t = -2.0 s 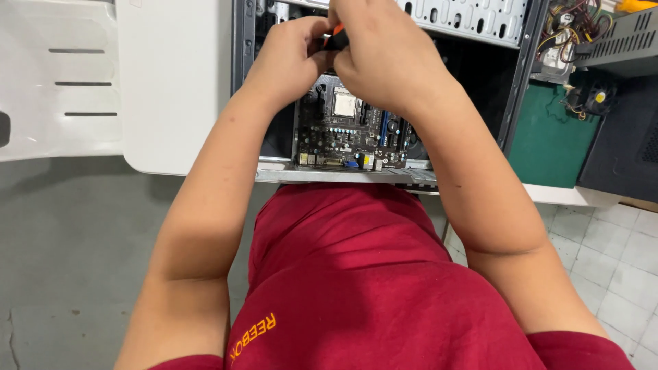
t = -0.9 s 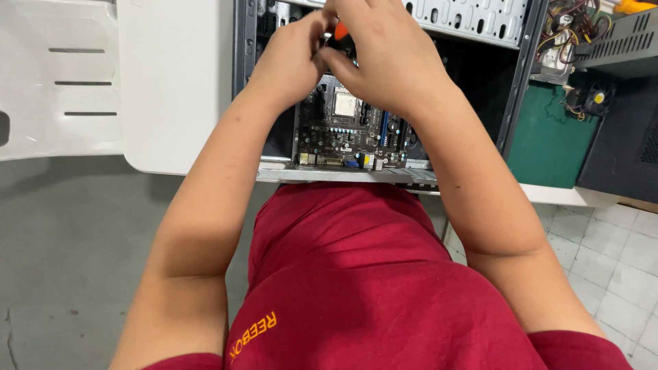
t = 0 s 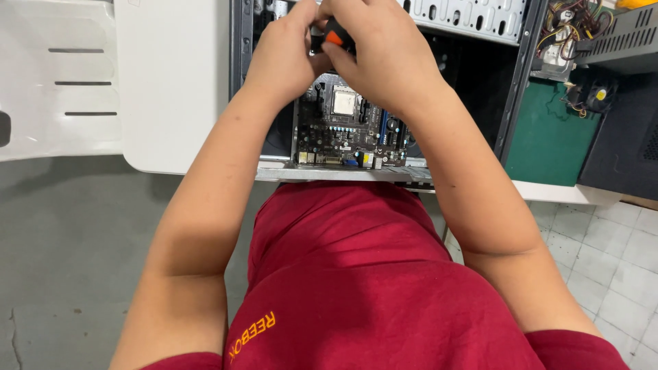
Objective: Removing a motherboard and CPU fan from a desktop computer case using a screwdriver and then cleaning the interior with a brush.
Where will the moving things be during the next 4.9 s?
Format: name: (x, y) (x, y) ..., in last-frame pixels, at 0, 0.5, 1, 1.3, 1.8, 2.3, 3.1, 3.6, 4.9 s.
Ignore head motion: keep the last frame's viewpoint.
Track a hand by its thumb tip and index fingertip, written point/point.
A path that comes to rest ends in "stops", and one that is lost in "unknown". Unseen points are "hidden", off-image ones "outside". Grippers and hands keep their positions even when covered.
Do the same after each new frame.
orange and black screwdriver: (335, 36) (336, 34) (338, 34) (336, 33) (398, 41) (554, 120) outside (505, 138) (492, 108)
bunch of small silver screws: hidden hidden hidden hidden hidden (373, 91) (537, 129) (499, 147) hidden
left hand: (328, 60)/(326, 26) (324, 62)/(329, 38) (323, 61)/(336, 43) (331, 62)/(323, 40) (310, 27)/(319, 24) (377, 54)/(400, 68) (556, 122)/(559, 114) (507, 144)/(511, 128) (502, 125)/(505, 119)
right hand: (342, 47)/(328, 22) (338, 49)/(324, 12) (342, 52)/(333, 26) (330, 47)/(330, 22) (399, 41)/(415, 15) (588, 124)/(638, 111) outside (497, 160)/(506, 149) (500, 136)/(491, 132)

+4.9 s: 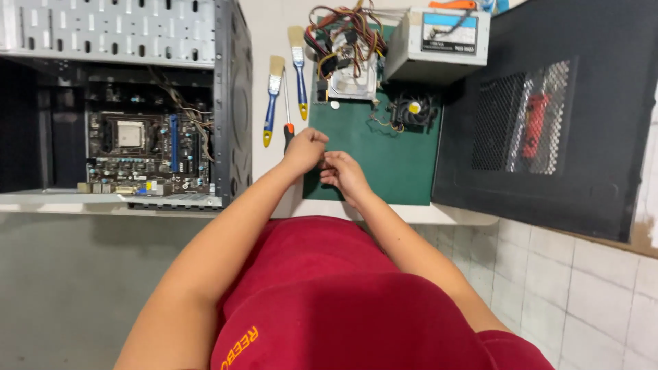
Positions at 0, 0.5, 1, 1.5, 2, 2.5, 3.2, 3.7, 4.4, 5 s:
black motherboard: (146, 144) (146, 144) (146, 144) (146, 144) (146, 144) (146, 144) (158, 146) (154, 149) (152, 141) (96, 146)
left hand: (322, 147)/(329, 142) (351, 120)/(362, 121) (352, 115)/(360, 115) (346, 133)/(357, 127) (174, 189)/(197, 169) (48, 176)/(67, 157) (126, 141)/(118, 137) (116, 146)/(100, 130) (106, 130)/(90, 114) (50, 135)/(47, 137)
right hand: (327, 159)/(324, 156) (350, 202)/(345, 195) (358, 209)/(354, 201) (353, 205)/(350, 197) (371, 124)/(375, 124) (367, 124)/(371, 122) (201, 162)/(219, 160) (203, 161)/(227, 165) (197, 132)/(225, 153) (158, 150)/(182, 181)

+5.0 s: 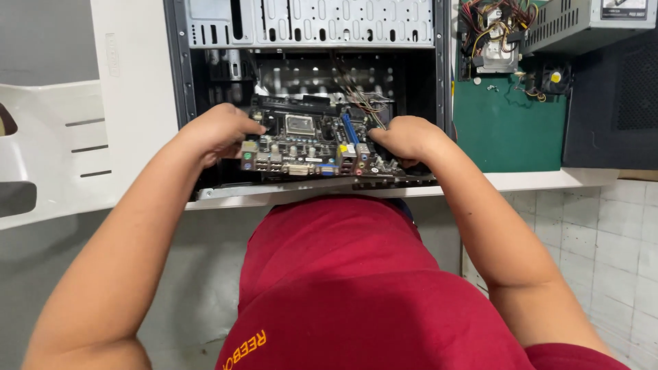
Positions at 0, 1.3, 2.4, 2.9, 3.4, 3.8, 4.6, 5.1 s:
black motherboard: (314, 137) (294, 159) (530, 154) (511, 146) (500, 150) (493, 148) (503, 145) (502, 149)
left hand: (262, 131)/(252, 134) (236, 155)/(217, 159) (513, 159)/(484, 135) (485, 158)/(460, 140) (461, 157)/(458, 164) (448, 155)/(445, 158) (462, 160)/(451, 154) (473, 155)/(458, 147)
right hand: (375, 135)/(396, 162) (348, 146)/(379, 166) (564, 164)/(569, 179) (550, 153)/(556, 166) (547, 155)/(551, 165) (541, 162)/(542, 164) (557, 162)/(551, 161) (532, 170)/(533, 173)

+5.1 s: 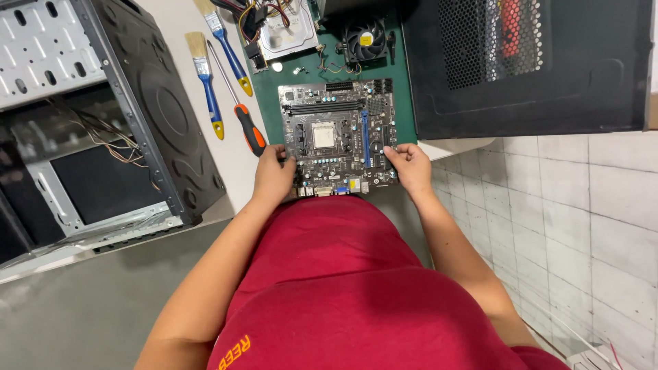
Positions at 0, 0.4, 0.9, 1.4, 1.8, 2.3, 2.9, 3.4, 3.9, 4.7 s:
black motherboard: (338, 136) (340, 136) (341, 136) (340, 137) (339, 137) (341, 138) (343, 139) (344, 138) (339, 138) (339, 121)
black CPU fan with heatsink: (365, 41) (365, 41) (365, 41) (365, 41) (365, 41) (365, 41) (369, 42) (370, 47) (365, 56) (118, 34)
silver coin cell battery: (277, 66) (277, 66) (278, 69) (278, 69) (288, 74) (289, 40) stops
left hand: (292, 156)/(282, 148) (274, 90)/(274, 84) (282, 73)/(271, 76) (280, 76)/(272, 74) (293, 79)/(283, 76) (291, 44)/(280, 44) (373, 66)/(358, 21) (365, 69)/(360, 20) (357, 76)/(367, 37) (160, 55)/(73, 16)
right hand: (386, 149)/(395, 150) (386, 148)/(394, 156) (385, 150)/(396, 161) (384, 151)/(397, 162) (384, 151)/(396, 162) (383, 153)/(395, 165) (380, 155)/(393, 163) (380, 155)/(392, 165) (381, 152)/(391, 162) (389, 122)/(405, 119)

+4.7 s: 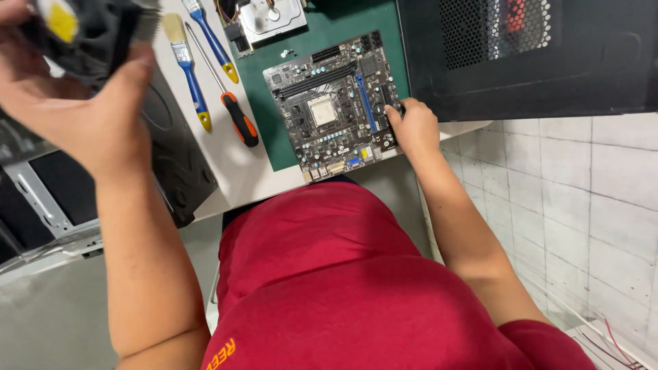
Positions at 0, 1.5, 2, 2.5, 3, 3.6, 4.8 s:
black motherboard: (336, 108) (330, 102) (316, 106) stops
black CPU fan with heatsink: (84, 29) outside outside outside outside outside outside
left hand: (136, 49)/(26, 11) (19, 113)/outside (25, 169)/outside outside outside (3, 176)/outside outside
right hand: (388, 107)/(405, 102) (370, 76)/(375, 66) (286, 52)/(307, 49) (308, 45)/(307, 49) (307, 50)/(302, 54) (258, 69)/(255, 72) (247, 95)/(247, 70)

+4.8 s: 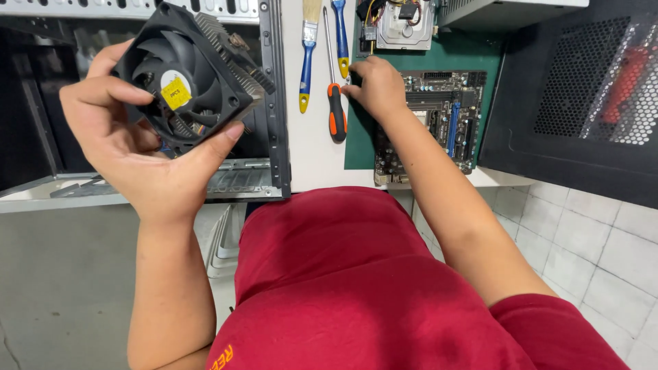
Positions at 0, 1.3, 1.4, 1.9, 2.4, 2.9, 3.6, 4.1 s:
black CPU fan with heatsink: (191, 84) (191, 82) (198, 80) (243, 85) (248, 96) (279, 99) (392, 184) (397, 178)
left hand: (235, 121)/(141, 99) (233, 123)/(138, 97) (242, 121)/(149, 95) (277, 125)/(194, 99) (283, 136)/(199, 112) (308, 136)/(235, 110) (400, 207)/(374, 148) (408, 199)/(377, 147)
right hand: (342, 91)/(351, 68) (418, 112)/(429, 108) (419, 153)/(445, 123) (400, 191)/(418, 163) (401, 191)/(423, 170) (400, 190)/(419, 180) (466, 177)/(473, 169) (461, 174)/(472, 167)

